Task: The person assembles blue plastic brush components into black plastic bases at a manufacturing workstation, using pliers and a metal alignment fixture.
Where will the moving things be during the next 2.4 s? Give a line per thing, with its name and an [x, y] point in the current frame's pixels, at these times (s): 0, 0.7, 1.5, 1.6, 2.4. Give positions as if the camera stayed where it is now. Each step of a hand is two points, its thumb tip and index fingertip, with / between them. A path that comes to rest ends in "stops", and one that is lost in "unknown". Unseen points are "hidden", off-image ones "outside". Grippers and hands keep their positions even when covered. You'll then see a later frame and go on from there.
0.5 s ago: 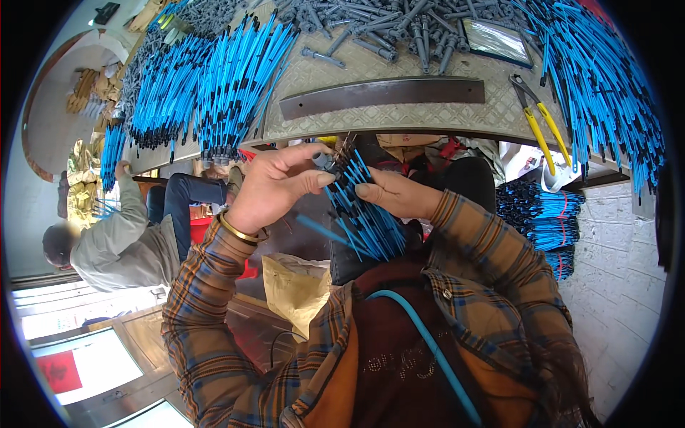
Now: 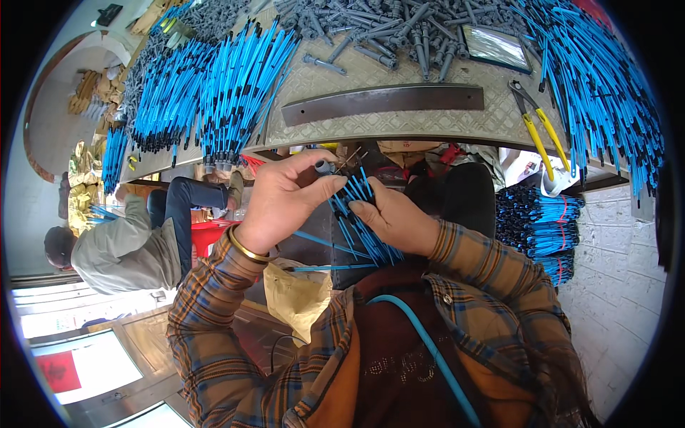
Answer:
left hand: [337, 186]/[338, 161] [342, 187]/[349, 164] [348, 171]/[350, 160] [350, 171]/[350, 161] [338, 164]/[346, 160]
right hand: [356, 208]/[361, 198] [358, 210]/[359, 204] [358, 205]/[363, 205] [358, 206]/[364, 204] [362, 200]/[363, 183]

